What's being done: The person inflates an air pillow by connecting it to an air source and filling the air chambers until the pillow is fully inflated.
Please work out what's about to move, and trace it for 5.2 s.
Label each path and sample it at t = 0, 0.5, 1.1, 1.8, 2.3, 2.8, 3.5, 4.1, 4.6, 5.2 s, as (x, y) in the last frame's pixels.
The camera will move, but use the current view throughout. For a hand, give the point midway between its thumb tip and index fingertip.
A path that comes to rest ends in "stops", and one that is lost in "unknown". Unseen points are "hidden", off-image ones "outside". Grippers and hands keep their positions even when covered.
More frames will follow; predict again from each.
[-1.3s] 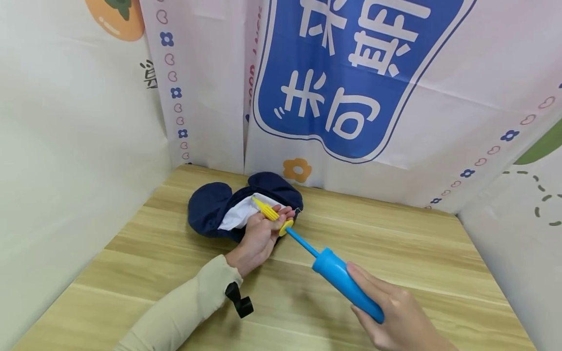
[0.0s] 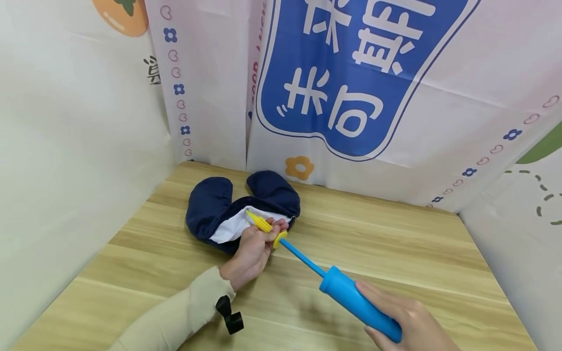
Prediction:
blue hand pump with yellow nozzle: (334, 282) (298, 259) (325, 274) (292, 253) (320, 268) (316, 264) (319, 267) (303, 256) (319, 266) (309, 259)
right hand: (348, 303) (311, 275) (338, 294) (306, 269) (332, 288) (328, 281) (331, 286) (314, 273) (330, 284) (320, 276)

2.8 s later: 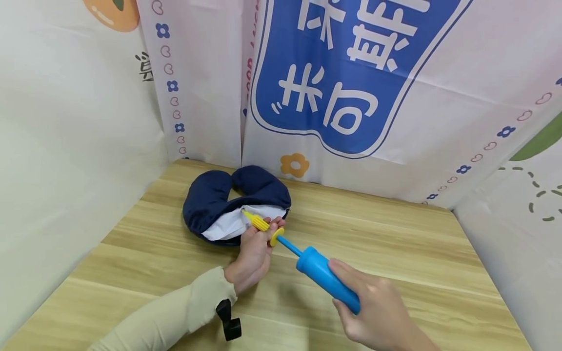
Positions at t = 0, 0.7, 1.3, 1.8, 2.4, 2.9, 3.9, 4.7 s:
blue hand pump with yellow nozzle: (310, 262) (314, 265) (297, 254) (313, 264) (303, 257) (302, 256) (289, 248) (304, 261)
right hand: (322, 279) (325, 284) (309, 271) (324, 282) (315, 274) (312, 275) (298, 263) (314, 275)

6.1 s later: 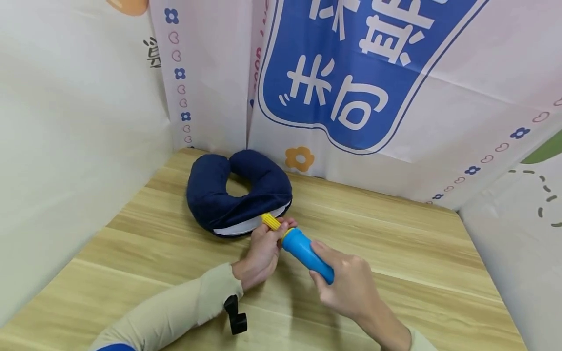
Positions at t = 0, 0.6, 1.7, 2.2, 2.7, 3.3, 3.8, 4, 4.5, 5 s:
navy U-shaped inflatable neck pillow: (240, 205) (242, 200) (240, 197) (240, 197) (240, 195) (248, 200) (255, 209) (258, 211) (266, 214) (246, 208)
blue hand pump with yellow nozzle: (296, 244) (304, 243) (304, 240) (304, 239) (307, 240) (319, 243) (332, 249) (337, 250) (344, 253) (395, 245)
left hand: (282, 220) (253, 218) (251, 211) (251, 208) (253, 209) (258, 215) (266, 226) (269, 228) (274, 231) (253, 221)
right hand: (305, 257) (311, 255) (308, 246) (286, 237) (283, 236) (294, 238) (307, 245) (311, 249) (320, 253) (366, 244)

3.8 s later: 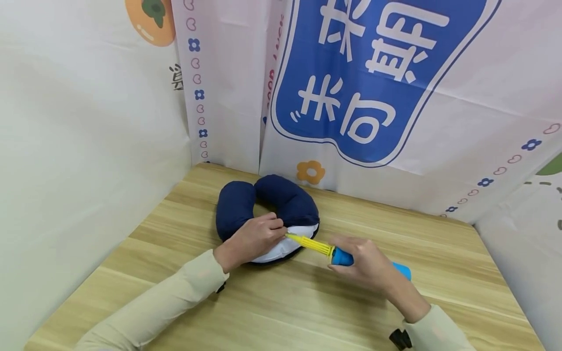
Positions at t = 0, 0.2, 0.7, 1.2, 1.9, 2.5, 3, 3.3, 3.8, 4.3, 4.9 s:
navy U-shaped inflatable neck pillow: (268, 218) (271, 220) (279, 223) (259, 217) (270, 219) stops
blue hand pump with yellow nozzle: (343, 257) (348, 259) (355, 262) (407, 254) (391, 247) (387, 246) (387, 245) (388, 250) (391, 254) (382, 257) (380, 257)
left hand: (279, 234) (281, 236) (286, 240) (266, 230) (282, 233) stops
right hand: (319, 254) (323, 257) (331, 261) (377, 254) (369, 244) (365, 243) (365, 240) (365, 234) (342, 236) (354, 245) (359, 250)

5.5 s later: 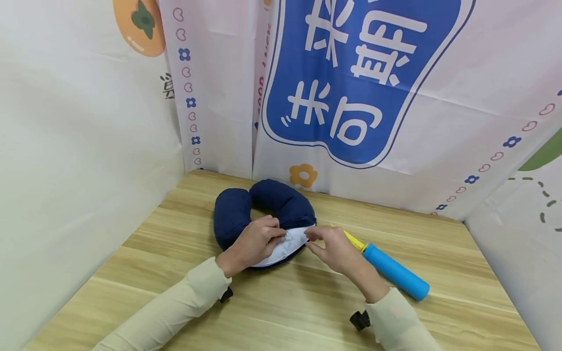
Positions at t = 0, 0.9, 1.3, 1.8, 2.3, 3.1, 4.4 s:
left hand: (278, 236) (279, 236) (277, 237) (278, 237) (276, 237) (270, 234) (268, 255)
right hand: (297, 240) (281, 240) (278, 243) (277, 239) (276, 241) (277, 242) (306, 233)

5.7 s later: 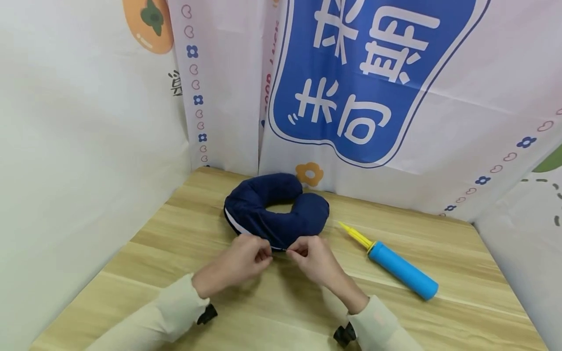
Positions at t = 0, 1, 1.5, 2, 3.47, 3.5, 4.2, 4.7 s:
left hand: (259, 256) (273, 252) (269, 247) (259, 244) (259, 241) (259, 241) (253, 237) (255, 242)
right hand: (279, 254) (278, 250) (274, 240) (284, 240) (281, 240) (281, 240) (291, 237) (284, 237)

